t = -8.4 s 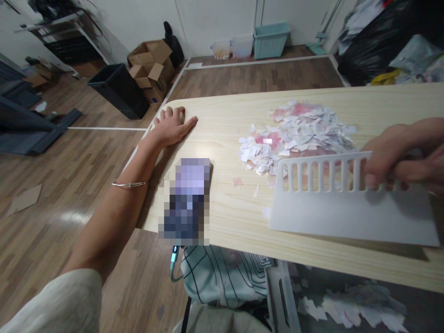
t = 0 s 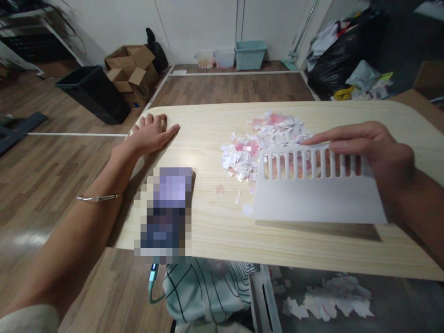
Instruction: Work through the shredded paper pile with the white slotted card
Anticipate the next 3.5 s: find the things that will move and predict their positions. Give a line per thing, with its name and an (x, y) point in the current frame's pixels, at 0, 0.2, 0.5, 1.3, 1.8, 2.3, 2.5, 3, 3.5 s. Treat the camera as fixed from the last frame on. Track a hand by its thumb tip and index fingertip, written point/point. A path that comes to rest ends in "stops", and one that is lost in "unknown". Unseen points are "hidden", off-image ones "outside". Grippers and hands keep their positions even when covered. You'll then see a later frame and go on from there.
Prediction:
left hand: (176, 125)/(165, 122) (171, 122)/(164, 132) (179, 118)/(169, 132) (188, 131)/(174, 139) (188, 131)/(174, 139) (178, 127)/(165, 133) (178, 131)/(162, 132) (186, 131)/(167, 139) (186, 134)/(167, 139)

